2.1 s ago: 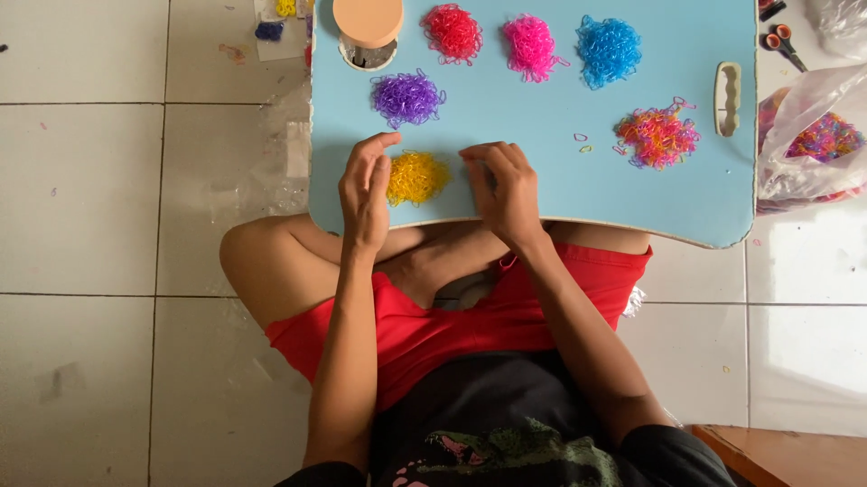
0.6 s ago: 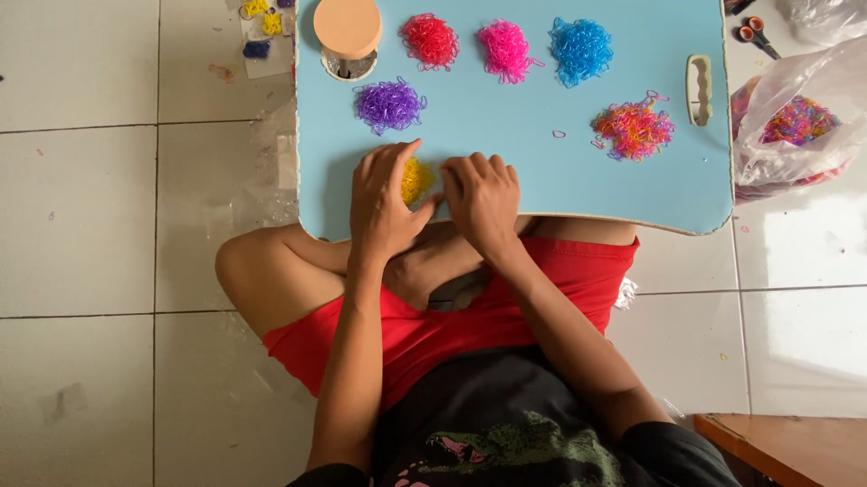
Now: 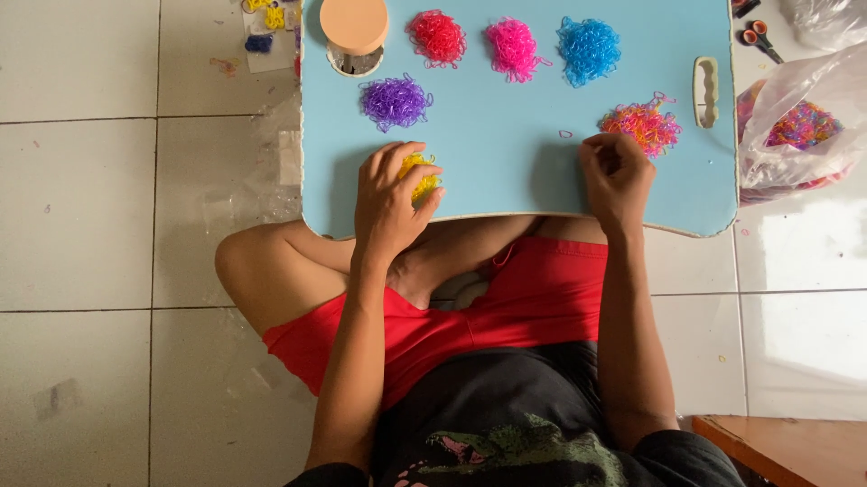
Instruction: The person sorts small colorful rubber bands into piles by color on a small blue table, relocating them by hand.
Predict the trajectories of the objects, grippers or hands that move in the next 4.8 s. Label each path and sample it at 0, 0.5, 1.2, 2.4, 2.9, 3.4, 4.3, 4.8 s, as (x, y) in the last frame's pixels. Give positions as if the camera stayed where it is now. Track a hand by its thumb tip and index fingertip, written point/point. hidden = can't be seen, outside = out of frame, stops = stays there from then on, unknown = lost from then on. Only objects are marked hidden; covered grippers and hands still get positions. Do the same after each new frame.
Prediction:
left hand: (440, 186)/(437, 171) (441, 187)/(434, 152) stops
right hand: (587, 150)/(587, 147) (623, 149)/(624, 145) (615, 120)/(609, 121) (586, 140)/(582, 137) (591, 139)/(593, 133) (609, 105)/(601, 108) (567, 137)/(572, 130) (558, 139)/(557, 138)

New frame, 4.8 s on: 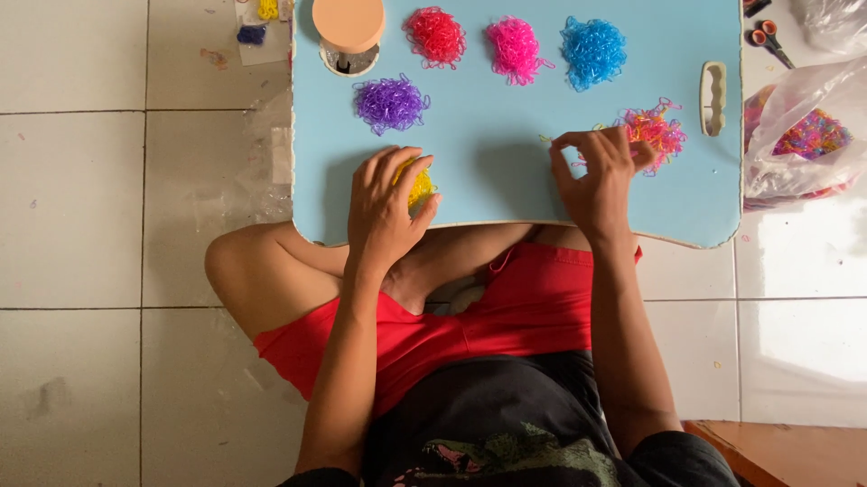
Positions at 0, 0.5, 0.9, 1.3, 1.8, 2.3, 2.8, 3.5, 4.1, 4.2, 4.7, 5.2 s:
pink rubber band: (553, 147) (536, 157) (534, 162) (506, 132) hidden hidden hidden hidden hidden hidden hidden hidden
left hand: (437, 195)/(429, 160) (437, 194)/(429, 159) (436, 195)/(428, 162) (437, 194)/(429, 162) (436, 196)/(427, 162) (437, 190)/(428, 149) (439, 188)/(421, 138) stops
right hand: (557, 147)/(556, 146) (542, 155)/(551, 148) (536, 161)/(544, 160) (505, 135)/(513, 131) (495, 74)/(498, 60) (587, 164)/(593, 156) (563, 157)/(567, 155) (543, 150)/(546, 151) (554, 151)/(556, 157) (555, 151)/(554, 156) (569, 152)/(570, 142) (562, 159)/(559, 153)

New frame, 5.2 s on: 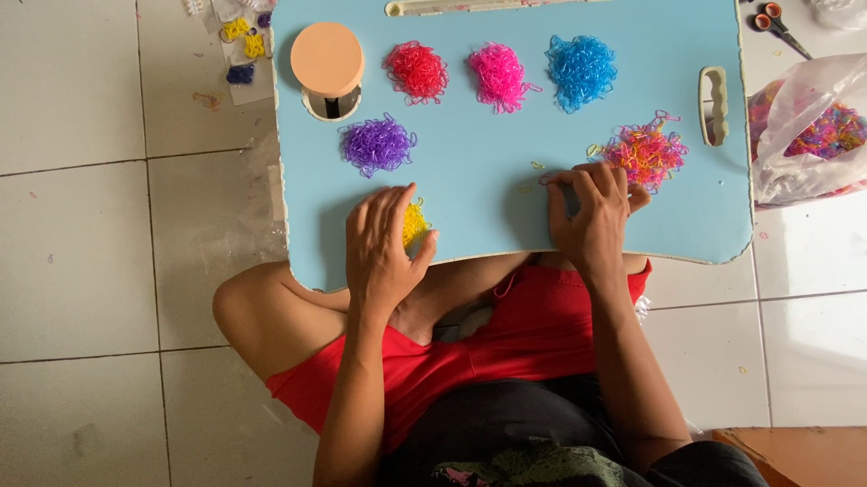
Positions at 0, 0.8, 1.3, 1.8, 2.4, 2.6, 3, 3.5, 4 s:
red rubber band: (543, 183) (538, 179) (537, 181) (522, 161) (418, 58) hidden hidden hidden hidden
right hand: (556, 188)/(552, 183) (549, 182)/(555, 179) (542, 182)/(546, 181) (524, 162)/(530, 163) (429, 50)/(428, 69) (437, 44)/(430, 46) (597, 168)/(588, 166) (621, 167)/(621, 159) (624, 149)/(624, 154)

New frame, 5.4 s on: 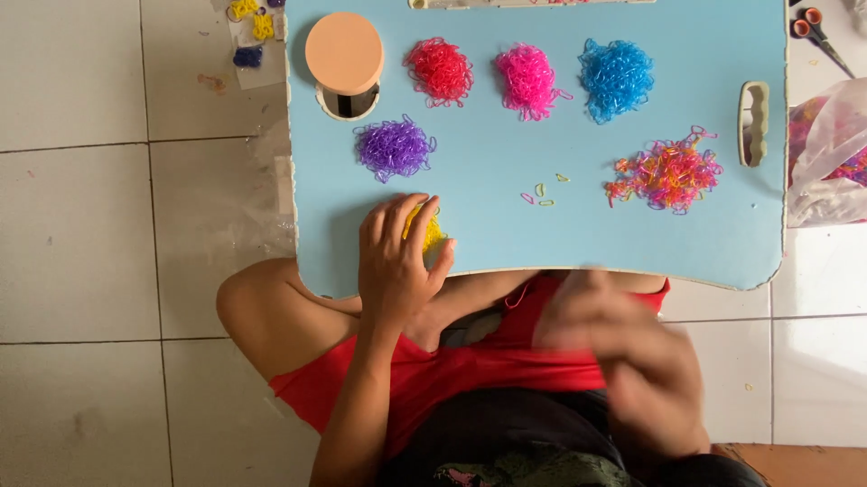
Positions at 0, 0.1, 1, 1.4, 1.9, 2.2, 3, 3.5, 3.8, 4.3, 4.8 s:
yellow rubber band: (561, 177) (561, 177) (561, 177) (561, 177) (561, 177) (562, 179) (436, 229) hidden hidden hidden hidden
yellow rubber band: (546, 202) (546, 202) (546, 202) (546, 202) (546, 202) (546, 202) (546, 202) (528, 206) (435, 225) hidden hidden
yellow rubber band: (539, 189) (539, 189) (539, 189) (539, 189) (539, 189) (539, 189) (434, 233) hidden hidden hidden hidden
pink rubber band: (527, 198) (527, 198) (527, 198) (529, 174) hidden hidden hidden hidden hidden hidden hidden
pink rubber band: hidden hidden hidden hidden hidden hidden hidden hidden hidden (614, 204) (589, 204)
left hand: (451, 236)/(437, 198) (452, 239)/(436, 199) (448, 247)/(410, 188) (365, 228)/(354, 186) (379, 231)/(365, 191) (380, 229)/(369, 190) (409, 241)/(388, 197) (454, 252)/(424, 192) (442, 263)/(431, 200) (469, 234)/(429, 184) (446, 220)/(432, 190)
right hand: (617, 383)/(547, 341) (609, 479)/(554, 410) (535, 209)/(539, 199) (534, 175)/(535, 178) (557, 125)/(558, 123) (566, 178)/(565, 181) (463, 242)/(433, 234) (535, 211)/(530, 209) (442, 232)/(437, 230) (606, 214)/(621, 208) (595, 212)/(596, 210)

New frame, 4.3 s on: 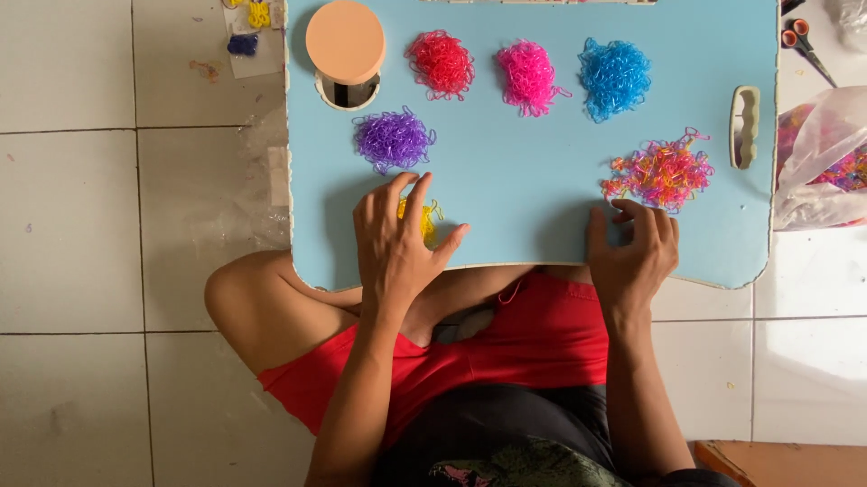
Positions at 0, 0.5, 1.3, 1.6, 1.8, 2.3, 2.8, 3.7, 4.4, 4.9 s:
pink rubber band: (608, 200) (583, 200) (580, 200) (513, 192) (484, 117) hidden hidden hidden hidden hidden
left hand: (465, 226)/(427, 175) (443, 211)/(430, 181) (445, 221)/(426, 188) (446, 226)/(425, 193) stops
right hand: (600, 210)/(614, 204) (589, 208)/(590, 206) (585, 209)/(593, 211) (517, 195)/(529, 195) (482, 123)/(491, 121) (585, 182)/(572, 171) (546, 194)/(553, 194) (619, 185)/(627, 165) (597, 163)/(592, 158) (552, 142)/(550, 138)

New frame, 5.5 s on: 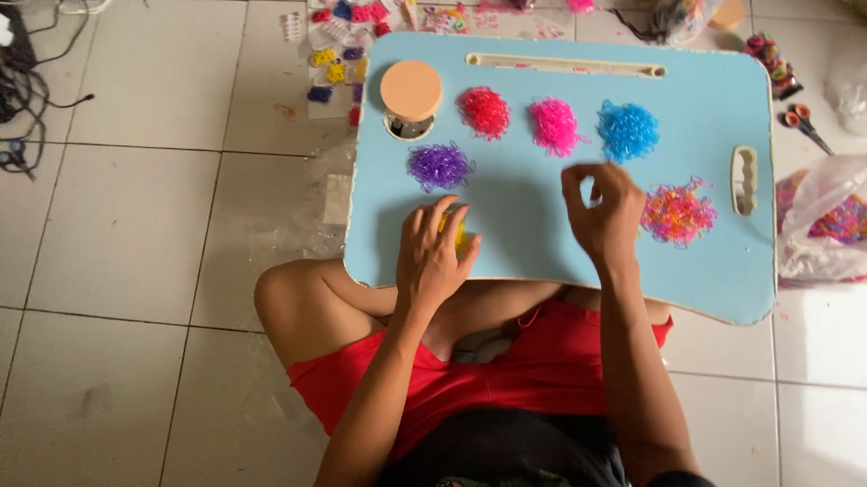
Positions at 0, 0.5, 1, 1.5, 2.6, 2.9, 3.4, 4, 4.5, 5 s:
pink rubber band: hidden (603, 209) (603, 209) (603, 209) (603, 209) (603, 209) (602, 206) (497, 94) hidden hidden
left hand: (478, 236)/(465, 210) (473, 240)/(460, 211) (516, 347)/(513, 332) (511, 338)/(512, 333) (547, 236)/(547, 210) (547, 237)/(532, 230) (544, 236)/(531, 232) (523, 232)/(522, 241) (538, 226)/(528, 218) (538, 222)/(531, 212)
right hand: (571, 175)/(571, 175) (539, 245)/(544, 245) (539, 247)/(546, 247) (552, 247)/(564, 222) (588, 262)/(593, 245) (585, 260)/(592, 258) (604, 209)/(607, 209) (500, 93)/(502, 101) (646, 190)/(643, 184) (623, 192)/(626, 194)

